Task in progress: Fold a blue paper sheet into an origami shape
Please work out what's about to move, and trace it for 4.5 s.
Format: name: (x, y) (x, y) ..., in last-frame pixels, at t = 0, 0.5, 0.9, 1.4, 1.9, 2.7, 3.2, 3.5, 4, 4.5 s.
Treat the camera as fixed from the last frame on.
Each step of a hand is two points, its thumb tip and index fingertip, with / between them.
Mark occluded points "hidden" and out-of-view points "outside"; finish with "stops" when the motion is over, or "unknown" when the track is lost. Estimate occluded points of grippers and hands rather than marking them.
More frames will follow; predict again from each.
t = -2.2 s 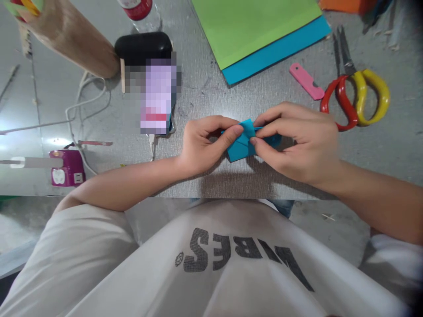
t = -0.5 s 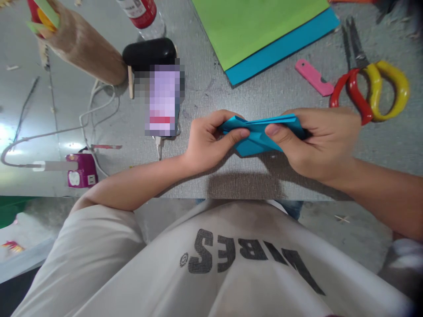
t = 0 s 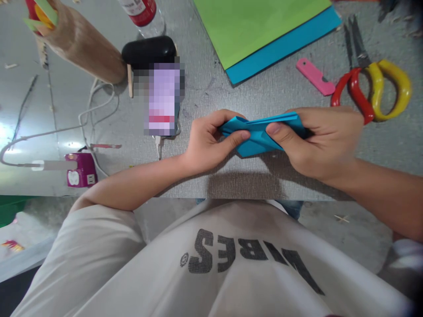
folded blue origami paper: (261, 135) (262, 131) (261, 125) (261, 136) (262, 139) (264, 133) (257, 123) (264, 117) (265, 116) (269, 103)
left hand: (258, 141)/(243, 129) (252, 132)/(242, 123) (247, 125)/(238, 120) (255, 146)/(244, 132) (259, 145)/(248, 136) (256, 142)/(251, 133) (248, 132)/(237, 123) (233, 112)/(232, 116) (242, 124)/(235, 123) (235, 120)/(227, 105)
right hand: (258, 129)/(290, 146) (256, 144)/(275, 137) (253, 139)/(265, 116) (275, 118)/(274, 125) (279, 116)/(272, 131) (255, 139)/(268, 140) (270, 133)/(266, 120) (275, 126)/(276, 119) (281, 123)/(279, 116) unknown

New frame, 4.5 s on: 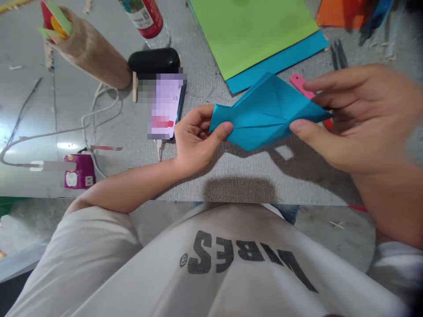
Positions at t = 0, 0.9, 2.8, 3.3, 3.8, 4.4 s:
folded blue origami paper: (266, 113) (260, 140) (256, 134) (254, 130) stops
left hand: (234, 127)/(227, 113) (232, 149)/(242, 146) (229, 147)/(241, 145) (232, 149)/(248, 145) (232, 151)/(247, 154) (240, 155)/(246, 154)

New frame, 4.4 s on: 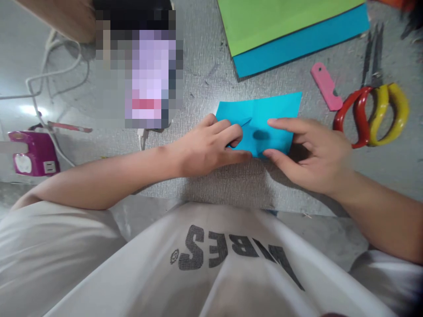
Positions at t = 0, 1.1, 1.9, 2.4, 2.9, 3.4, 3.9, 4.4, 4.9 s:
folded blue origami paper: (256, 125) (256, 126) (254, 126) (248, 126) (241, 126) (243, 125) (243, 126) (245, 125) (246, 125)
left hand: (236, 153)/(242, 152) (234, 157)/(249, 150) (227, 152)/(256, 152) (235, 157)/(251, 152) (238, 173)/(251, 153) (229, 157)/(239, 127) (230, 159)/(241, 128) (232, 157)/(241, 127) (232, 157)/(248, 128)
right hand: (263, 150)/(257, 123) (265, 151)/(258, 128) (256, 157)/(251, 144) (257, 146)/(238, 139) (249, 142)/(233, 136) (248, 141)/(239, 141) (248, 141)/(241, 142) (250, 140)/(249, 143) (259, 129)/(265, 141)

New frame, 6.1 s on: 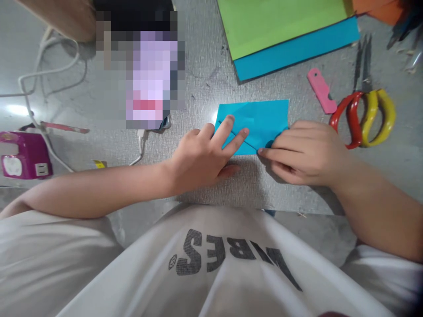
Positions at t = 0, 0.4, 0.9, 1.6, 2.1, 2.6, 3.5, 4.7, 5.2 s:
folded blue origami paper: (252, 127) (253, 127) (254, 126) (253, 123) (255, 125) (252, 123) (259, 124) (248, 127) (247, 134)
left hand: (228, 163)/(246, 130) (228, 166)/(249, 129) (231, 165)/(260, 138) (235, 191)/(260, 143) (248, 166)/(258, 105) (246, 192)/(257, 148) (239, 133)/(238, 133) (227, 138)/(233, 84) (229, 156)/(250, 94)
right hand: (264, 154)/(264, 163) (267, 161)/(274, 170) (257, 159)/(264, 162) (258, 158)/(267, 164) (257, 157)/(263, 162) (256, 156)/(265, 160) unknown

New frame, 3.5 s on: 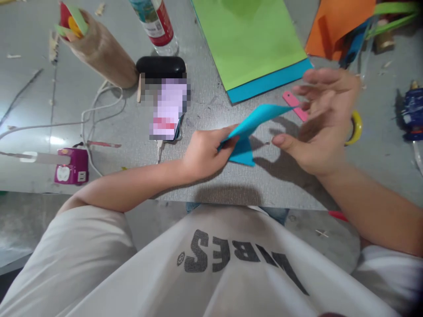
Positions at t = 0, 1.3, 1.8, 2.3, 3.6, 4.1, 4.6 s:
folded blue origami paper: (250, 132) (243, 137) (243, 142) (246, 143) (249, 134) (248, 133) (247, 137)
left hand: (235, 140)/(235, 141) (227, 147)/(228, 106) (230, 161)/(241, 112) (238, 163)/(243, 107) (243, 156)/(241, 137) (244, 154)/(241, 136) (245, 152)/(239, 138)

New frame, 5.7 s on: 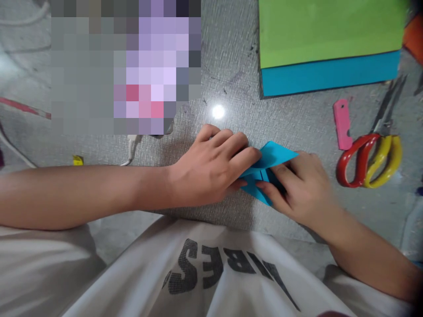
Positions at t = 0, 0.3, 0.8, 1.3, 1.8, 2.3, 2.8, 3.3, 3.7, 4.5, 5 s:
folded blue origami paper: (266, 169) (259, 169) (256, 165) (254, 162) (254, 164) (257, 166) (262, 167) (264, 166) (271, 167) (270, 169) (260, 186)
left hand: (241, 172)/(248, 160) (244, 172)/(248, 157) (240, 174)/(249, 157) (232, 162)/(263, 145) (230, 162)/(266, 144) (232, 169)/(265, 152) (226, 167)/(255, 158) (236, 164)/(251, 158) (239, 162)/(253, 156) (238, 163)/(251, 157) (244, 175)/(251, 162)
right hand: (258, 182)/(256, 164) (256, 178)/(252, 160) (255, 176)/(238, 175) (255, 174)/(245, 154) (256, 174)/(244, 159) (258, 173)/(240, 172) (257, 173)/(252, 176) (267, 172)/(254, 167) (278, 166)/(281, 163) (273, 145)/(272, 141) (269, 161)/(268, 163)

